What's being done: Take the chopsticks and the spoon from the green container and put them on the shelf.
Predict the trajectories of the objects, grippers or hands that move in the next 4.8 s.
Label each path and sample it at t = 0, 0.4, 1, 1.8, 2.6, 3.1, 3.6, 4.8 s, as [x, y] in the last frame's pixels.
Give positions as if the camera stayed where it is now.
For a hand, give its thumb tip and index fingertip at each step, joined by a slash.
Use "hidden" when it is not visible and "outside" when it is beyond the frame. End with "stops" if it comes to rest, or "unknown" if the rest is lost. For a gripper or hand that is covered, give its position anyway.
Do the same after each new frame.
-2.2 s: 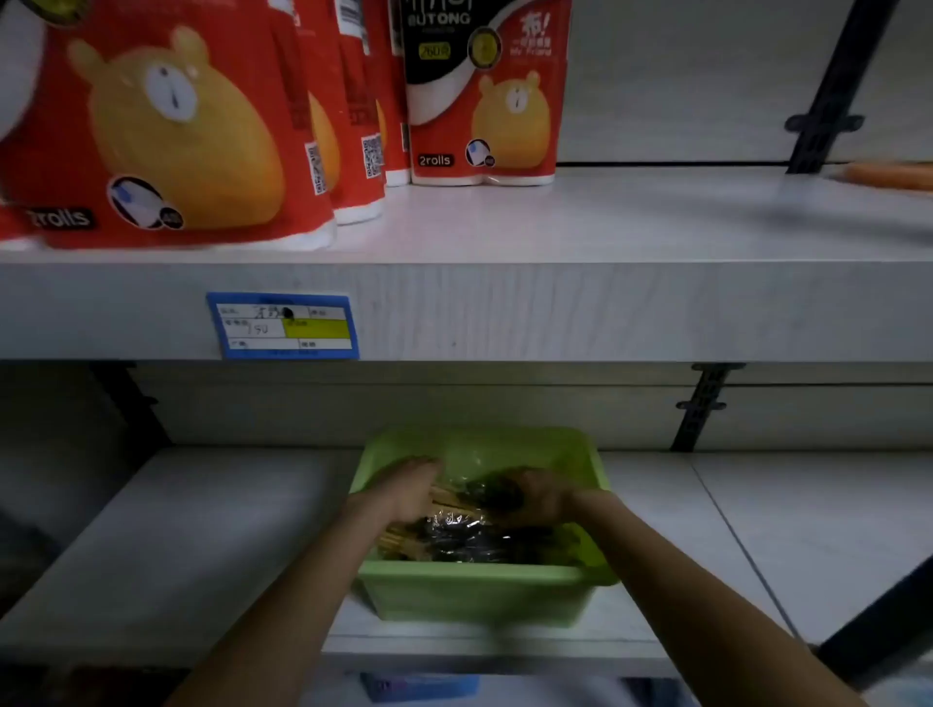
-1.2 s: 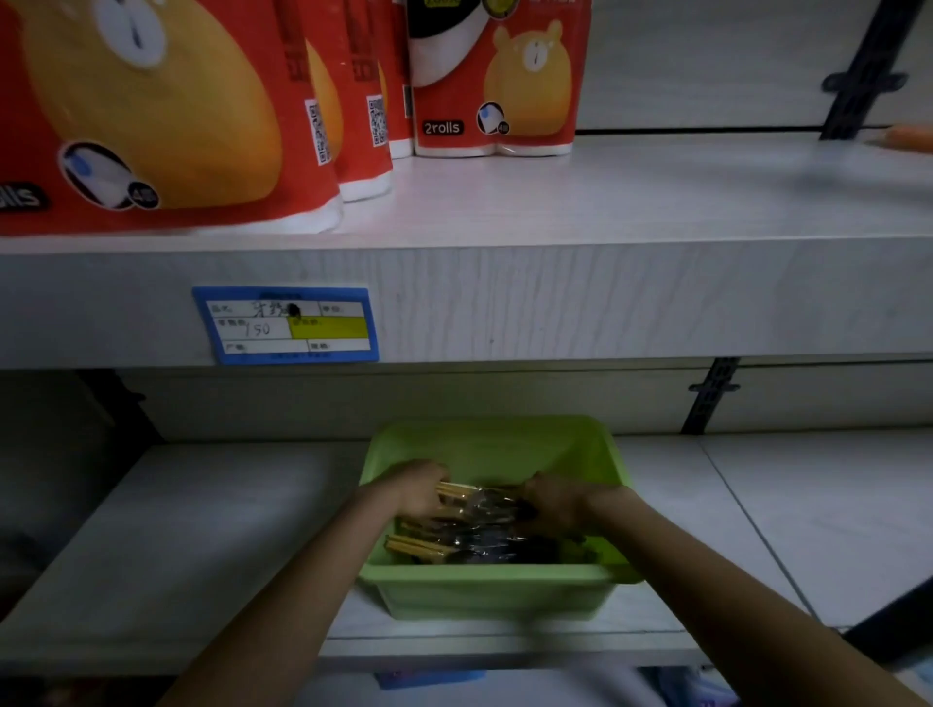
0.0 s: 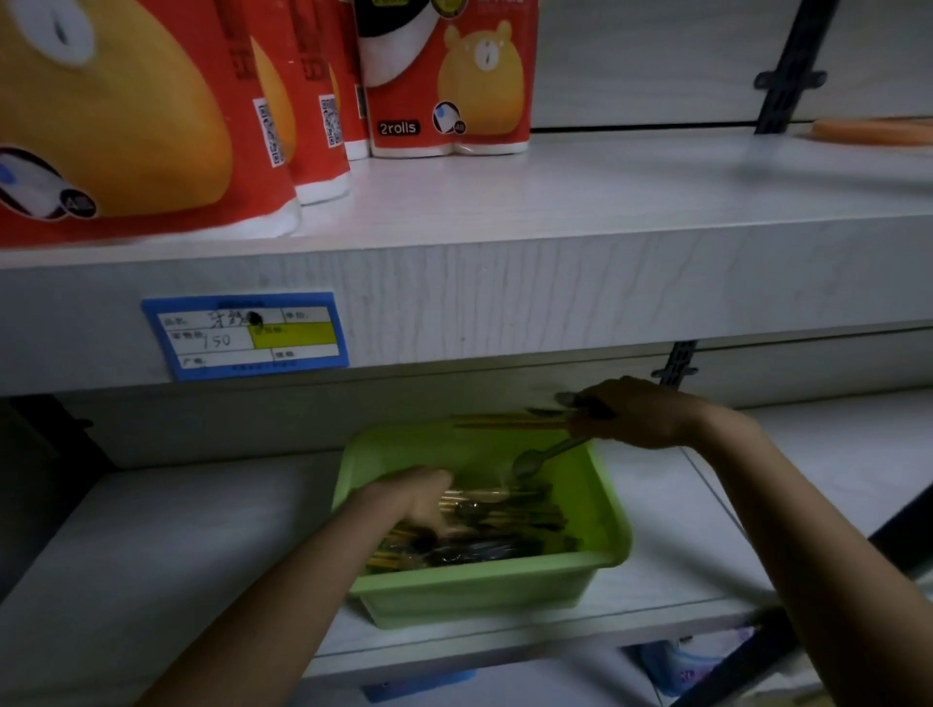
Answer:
bundle of yellow chopsticks: [469, 499] [464, 494] [488, 452] [780, 566] outside [891, 477] [861, 468] [850, 472]
bunch of wrapped metal spoons: [571, 423] [606, 440] [648, 444] outside outside outside outside outside
pair of wooden chopsticks: [525, 421] [545, 424] [587, 406] [918, 520] outside outside [911, 417] [782, 407]
left hand: [447, 530]/[445, 492] [445, 504]/[452, 474] [458, 465]/[443, 453] [775, 602]/[750, 598] outside outside/[899, 469] [909, 469]/[861, 437] [890, 454]/[877, 448]
right hand: [564, 422]/[572, 421] [588, 444]/[593, 444] [629, 450]/[626, 459] outside outside outside outside outside

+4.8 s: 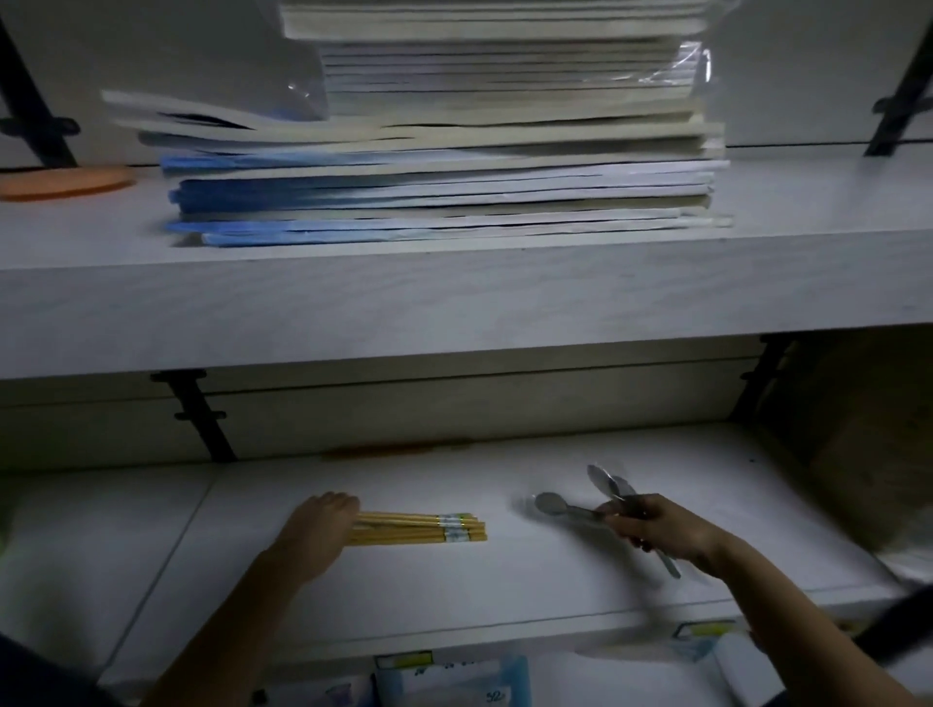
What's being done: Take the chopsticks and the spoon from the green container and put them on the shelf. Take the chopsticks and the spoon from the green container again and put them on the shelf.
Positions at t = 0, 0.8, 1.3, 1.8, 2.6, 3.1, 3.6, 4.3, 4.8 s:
left hand: [345, 516]/[359, 507] [440, 519]/[431, 534] outside outside outside outside outside outside outside
right hand: [607, 513]/[593, 519] [610, 492]/[596, 488] [365, 634]/[341, 630] outside outside outside outside outside outside

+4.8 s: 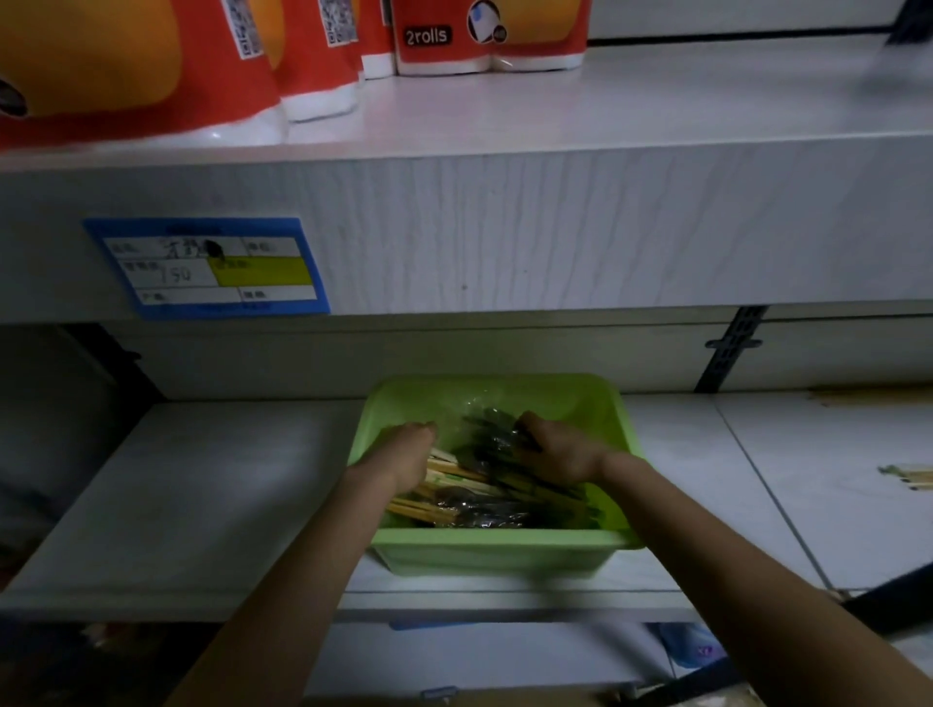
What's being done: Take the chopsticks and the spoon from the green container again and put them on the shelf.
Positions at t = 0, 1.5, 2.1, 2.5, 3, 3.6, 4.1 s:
bundle of pale wrapped chopsticks: [459, 474] [477, 490] [485, 491] [496, 477] [485, 447] [522, 386] [750, 509]
bunch of wrapped metal spoons: [507, 436] [520, 413] [521, 412] [522, 412] [534, 391] [674, 363] outside
left hand: [406, 451]/[434, 430] [458, 504]/[465, 481] [467, 500]/[474, 477] [476, 476]/[466, 466] [470, 460]/[446, 450] [478, 431]/[455, 430] [683, 545]/[671, 542]
right hand: [511, 448]/[518, 429] [516, 430]/[520, 432] [518, 429]/[525, 435] [518, 430]/[522, 436] [524, 406]/[527, 415] [646, 385]/[666, 417] outside

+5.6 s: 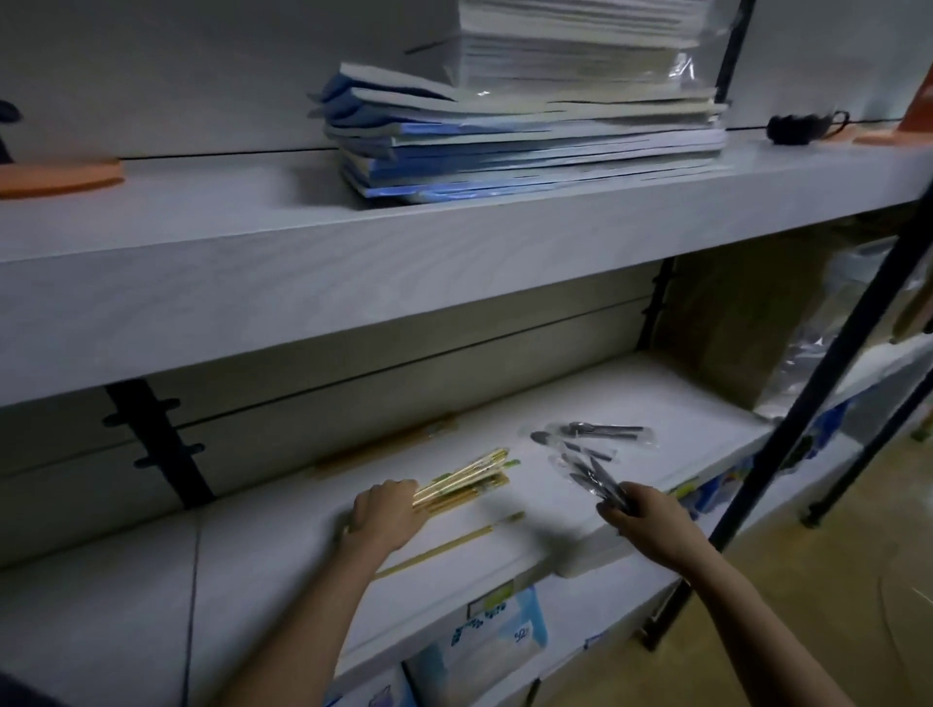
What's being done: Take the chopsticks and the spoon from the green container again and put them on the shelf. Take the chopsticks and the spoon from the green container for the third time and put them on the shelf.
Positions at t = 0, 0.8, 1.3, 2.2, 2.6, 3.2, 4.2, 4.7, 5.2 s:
bundle of pale wrapped chopsticks: [455, 480] [425, 468] [396, 496] stops
bunch of wrapped metal spoons: [598, 478] [597, 415] [591, 413] hidden hidden hidden hidden hidden hidden
left hand: [423, 502]/[416, 492] [448, 471]/[436, 455] [480, 469]/[460, 466] outside unknown
right hand: [597, 502]/[608, 519] [595, 421]/[594, 420] [575, 427]/[557, 404] outside outside outside outside outside outside

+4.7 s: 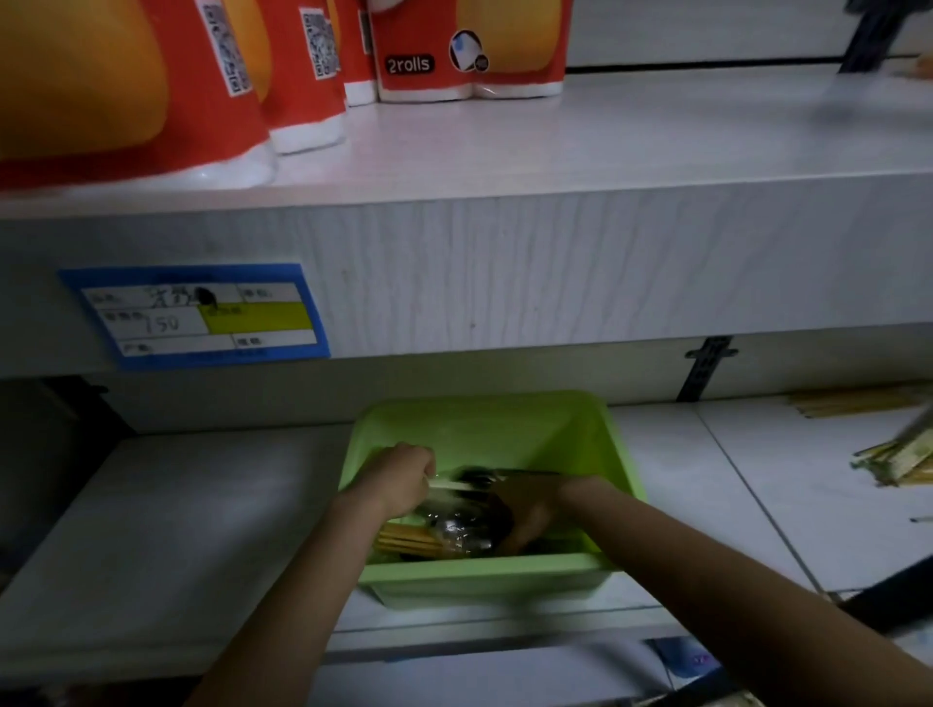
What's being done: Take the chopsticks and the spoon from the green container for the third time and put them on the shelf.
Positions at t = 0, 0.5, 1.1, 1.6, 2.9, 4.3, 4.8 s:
bundle of yellow chopsticks: [420, 542] [445, 525] [459, 521] [469, 523] [484, 526] [607, 473] outside
bunch of wrapped metal spoons: [478, 513] [481, 489] [484, 467] [484, 484] [486, 462] [768, 485] outside
left hand: [417, 468]/[432, 465] [408, 474]/[425, 468] [443, 522]/[440, 457] [424, 532]/[435, 514] [440, 536]/[432, 534] [543, 492]/[527, 486] outside
right hand: [491, 550]/[489, 515] [485, 510]/[499, 500] [500, 481]/[506, 491] [484, 502]/[486, 481] [486, 464]/[490, 464] [726, 509]/[736, 520] outside

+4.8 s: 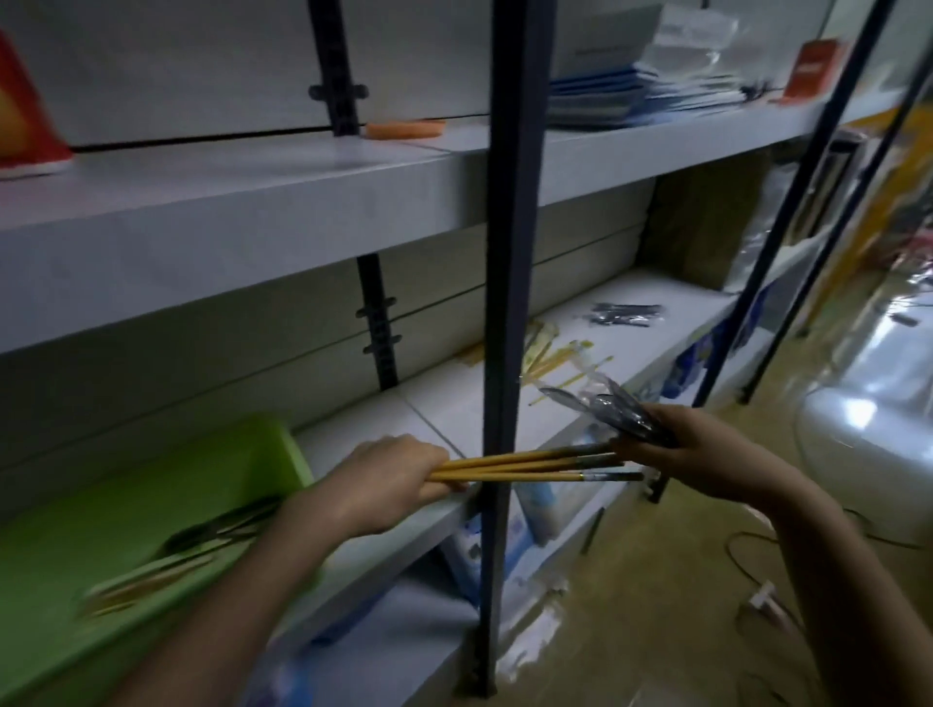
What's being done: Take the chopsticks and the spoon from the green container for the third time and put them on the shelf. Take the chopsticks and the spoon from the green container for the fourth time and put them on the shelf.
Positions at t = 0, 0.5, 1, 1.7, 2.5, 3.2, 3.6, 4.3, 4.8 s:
bundle of yellow chopsticks: [522, 466] [638, 419] [570, 359] [545, 376] [534, 379] stops
bunch of wrapped metal spoons: [624, 411] [797, 364] [725, 297] [650, 287] [677, 276] hidden hidden hidden hidden
left hand: [468, 485]/[456, 491] [622, 429]/[600, 433] [566, 360]/[554, 364] [550, 361]/[534, 352] [616, 320]/[601, 331] [601, 483]/[592, 497] [487, 604]/[465, 624] [70, 564]/[72, 580] [111, 542]/[114, 530]
right hand: [607, 446]/[610, 447] [776, 403]/[785, 415] [717, 329]/[719, 332] [649, 306]/[645, 303] [627, 297]/[614, 297] [602, 438]/[588, 450] [476, 510]/[460, 533] [194, 478]/[170, 490] [215, 489]/[214, 495]

